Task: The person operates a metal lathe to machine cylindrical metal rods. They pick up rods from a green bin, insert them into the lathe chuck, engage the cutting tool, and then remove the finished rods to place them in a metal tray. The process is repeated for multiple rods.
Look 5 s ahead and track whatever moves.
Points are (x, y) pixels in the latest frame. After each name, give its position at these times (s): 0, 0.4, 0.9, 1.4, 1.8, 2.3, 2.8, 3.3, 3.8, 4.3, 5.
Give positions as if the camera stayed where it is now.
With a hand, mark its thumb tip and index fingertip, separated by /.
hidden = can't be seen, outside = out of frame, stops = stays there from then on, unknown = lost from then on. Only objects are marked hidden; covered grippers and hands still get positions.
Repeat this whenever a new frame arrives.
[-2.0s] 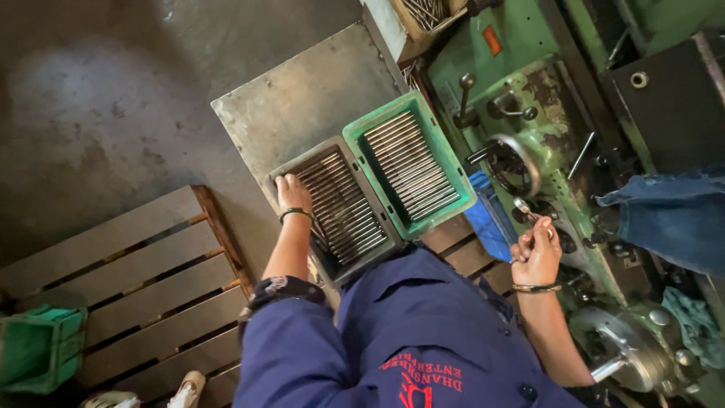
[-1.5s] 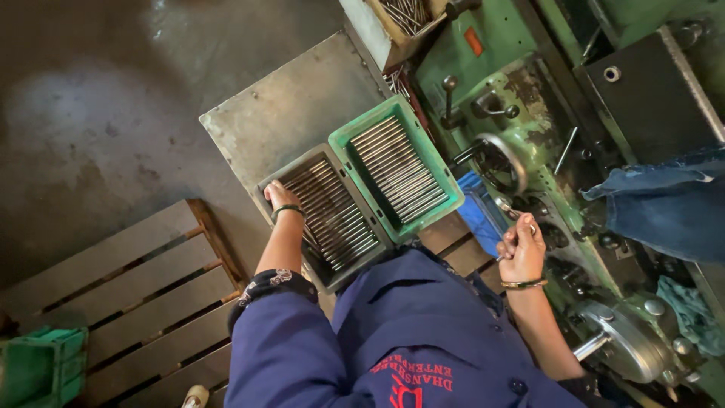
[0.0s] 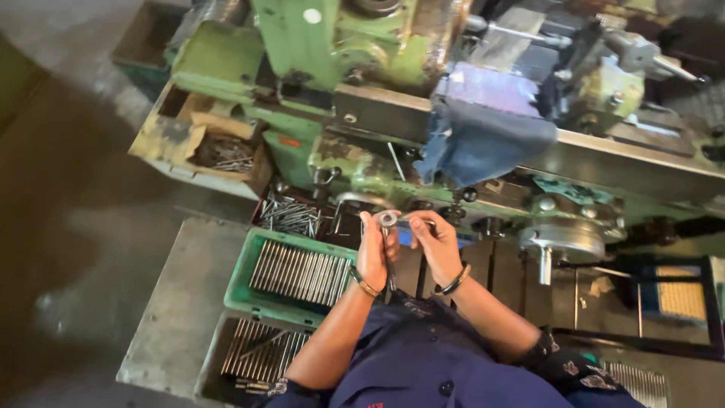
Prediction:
steel rod: (387, 252) (393, 259) (399, 268) (406, 277) (413, 286) (403, 276) (396, 255) (394, 192) (528, 35) (515, 46) (507, 43)
steel rod: (515, 33) (515, 33) (515, 33) (515, 33) (515, 33) (515, 33) (515, 33) (515, 33) (515, 33) (517, 31) (512, 52)
ring-shaped steel drive dog: (391, 218) (411, 227) (422, 236) (413, 227) (414, 229) (395, 224) (385, 209) (370, 175) (504, 22) (497, 28) (488, 36)
lever with black ball knob: (674, 68) (674, 68) (674, 68) (674, 68) (674, 68) (674, 68) (674, 68) (674, 68) (659, 60) (639, 75) (642, 71)
left hand: (366, 214)/(394, 215) (388, 209)/(418, 220) (422, 231)/(425, 228) (389, 204)/(417, 228) (415, 217)/(426, 236) (413, 214)/(409, 226) (398, 201)/(397, 211) (392, 179)/(392, 173) outside/(525, 11) (517, 2)/(512, 14) (509, 13)/(502, 18)
right hand: (413, 221)/(407, 220) (433, 233)/(428, 228) (455, 239)/(439, 254) (438, 243)/(442, 233) (435, 238)/(440, 224) (419, 220)/(431, 214) (417, 206)/(418, 209) (621, 119)/(610, 116) (681, 56)/(683, 64) (664, 82)/(663, 96) (671, 78)/(669, 91)

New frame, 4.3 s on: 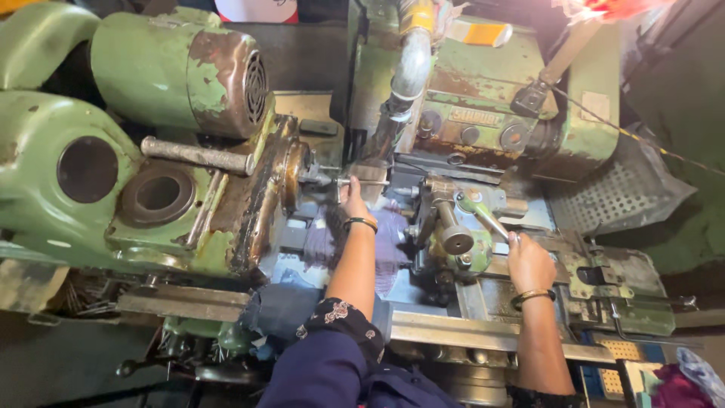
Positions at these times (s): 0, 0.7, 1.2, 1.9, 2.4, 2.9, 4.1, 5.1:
steel rod: (365, 181) (364, 201) (364, 214) (326, 236) (280, 263) hidden outside outside
ring-shaped steel drive dog: (335, 189) (337, 187) (338, 185) (338, 186) (319, 184) (319, 184) hidden hidden
ring-shaped steel drive dog: (339, 182) hidden hidden hidden (269, 218) (204, 373) outside outside
lever with black ball knob: (491, 222) (492, 220) (490, 223) (509, 224) stops
left hand: (350, 163)/(353, 170) (350, 168)/(348, 170) (350, 169)/(353, 168) (357, 174)/(351, 171) (282, 233)/(267, 204) (219, 372)/(202, 373) outside outside
right hand: (511, 234)/(517, 244) (516, 230)/(521, 239) (509, 238)/(515, 248) (697, 371)/(674, 350) (514, 352)/(522, 346) (322, 367)/(313, 374) outside outside

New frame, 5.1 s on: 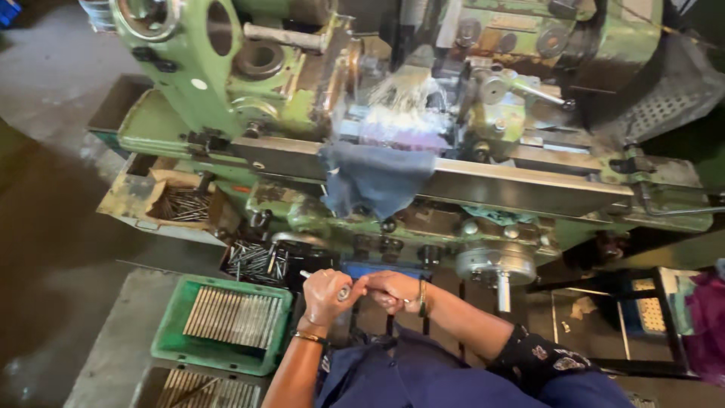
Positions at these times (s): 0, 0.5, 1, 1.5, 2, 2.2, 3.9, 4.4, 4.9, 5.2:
steel rod: (309, 275) (388, 280) (396, 288) (404, 295) (410, 300) hidden hidden hidden hidden hidden
ring-shaped steel drive dog: (344, 292) (422, 273) (446, 279) (448, 272) (465, 250) (474, 250) (450, 279) (435, 282) (428, 279) (427, 273)
left hand: (366, 277)/(346, 288) (432, 257)/(424, 267) (461, 263)/(449, 274) (468, 267)/(451, 267) (423, 314)/(420, 302) (352, 313)/(348, 312) (240, 345)/(234, 356) unknown
right hand: (364, 279)/(367, 290) (434, 260)/(436, 278) (463, 270)/(462, 277) (466, 266)/(465, 278) (485, 249)/(479, 251) (491, 248)/(485, 251) (468, 277)/(462, 281) (453, 281)/(447, 285) (446, 275)/(440, 280) (444, 269)/(440, 274)

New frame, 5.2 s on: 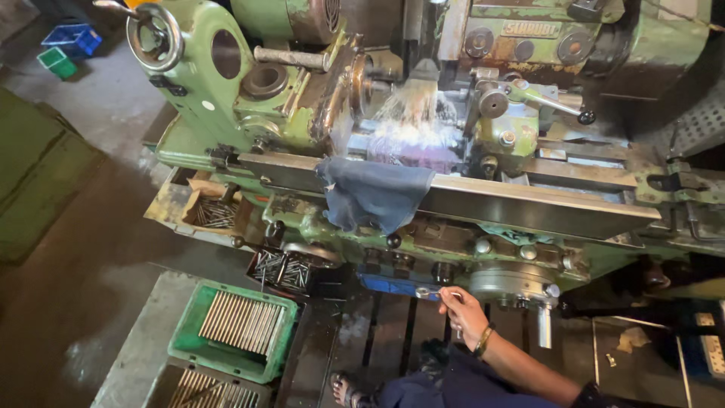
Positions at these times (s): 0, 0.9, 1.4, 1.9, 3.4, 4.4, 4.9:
steel rod: hidden (423, 287) (420, 288) hidden (306, 300) (316, 294) (319, 219)
ring-shaped steel drive dog: (426, 294) (419, 273) (420, 273) (393, 266) (298, 252) (305, 253) (304, 180)
left hand: (233, 370)/(229, 382) (397, 271)/(420, 264) (401, 268)/(418, 260) (374, 250)/(399, 261) (314, 243)/(312, 252) (321, 245)/(319, 254) (310, 172)/(312, 183)
right hand: (445, 290)/(441, 295) (441, 273)/(435, 271) (444, 276)/(439, 272) (422, 268)/(411, 275) (321, 248)/(329, 245) (327, 244)/(331, 247) (338, 169)/(341, 174)

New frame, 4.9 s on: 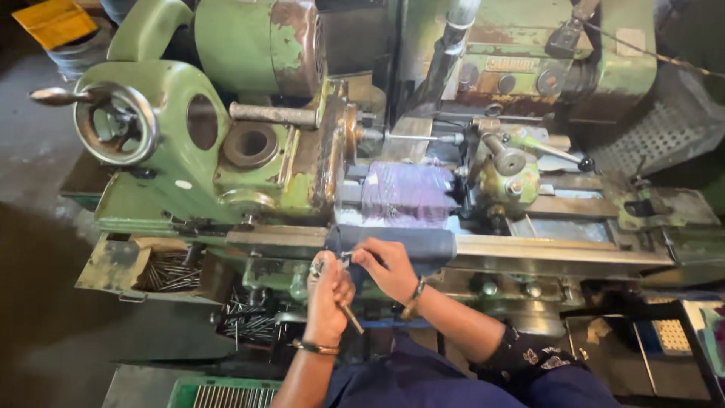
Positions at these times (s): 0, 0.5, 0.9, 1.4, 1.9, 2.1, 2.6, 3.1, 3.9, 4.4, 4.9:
steel rod: (410, 137) (410, 137) (410, 137) (414, 129) (419, 159) (417, 160) (415, 163) (420, 160) (348, 190) (272, 325) outside
steel rod: (346, 311) (405, 166) (419, 143) stops
ring-shaped steel drive dog: (381, 135) (381, 135) (381, 135) (389, 129) hidden hidden hidden hidden (326, 152) (238, 303) (272, 353)
ring-shaped steel drive dog: (322, 266) (375, 167) (393, 141) (392, 140) (392, 139) (391, 138) (392, 138) (390, 139) (384, 138) stops
lever with black ball knob: (556, 152) (540, 147) (537, 153) (533, 162) (536, 155) (536, 155) (535, 160) (552, 153) stops
left hand: (325, 254)/(329, 266) (387, 151)/(391, 152) (408, 124)/(410, 126) (401, 112)/(403, 113) (401, 119)/(402, 124) (399, 120)/(400, 125) (400, 124)/(402, 122) (403, 121)/(406, 129) (341, 165)/(338, 156) (250, 306)/(233, 292) outside
right hand: (361, 250)/(363, 253) (566, 124)/(562, 124) (559, 153)/(563, 156) (554, 165)/(562, 173) (558, 161)/(566, 170) (559, 159)/(566, 167) (553, 167)/(562, 175) (592, 158)/(589, 151) (571, 283)/(582, 275) (519, 289)/(512, 277) (431, 260)/(438, 242)

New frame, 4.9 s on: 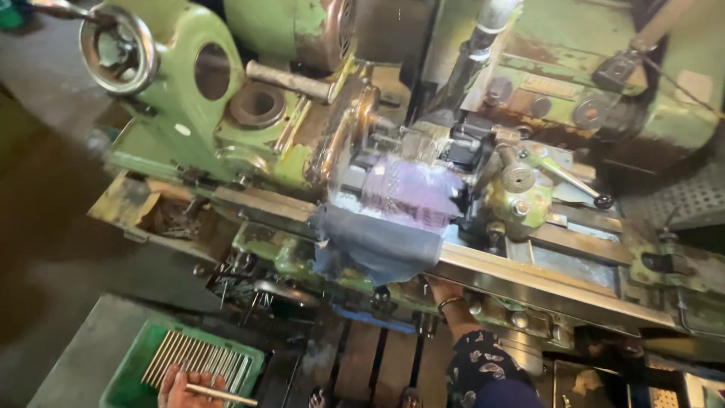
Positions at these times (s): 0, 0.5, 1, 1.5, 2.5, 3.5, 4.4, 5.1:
steel rod: (219, 394) (298, 363) (377, 344) (392, 364) (364, 348) outside (313, 375) (378, 390)
ring-shaped steel drive dog: (227, 314) (248, 373) hidden hidden hidden hidden hidden (353, 345)
small flat metal gauge: hidden hidden (424, 342) (416, 346) (411, 349) hidden hidden hidden
left hand: (174, 364)/(172, 357) (257, 357)/(258, 360) (331, 320)/(334, 315) (366, 339)/(361, 335) (309, 326)/(312, 319) outside (281, 373)/(264, 364) (360, 338)/(362, 337)
right hand: (414, 264)/(426, 248) (425, 309)/(428, 298) (419, 349)/(417, 324) (415, 348)/(417, 324) (406, 363)/(408, 334) (437, 313)/(432, 320) (524, 352)/(534, 349) (466, 367)/(464, 359)

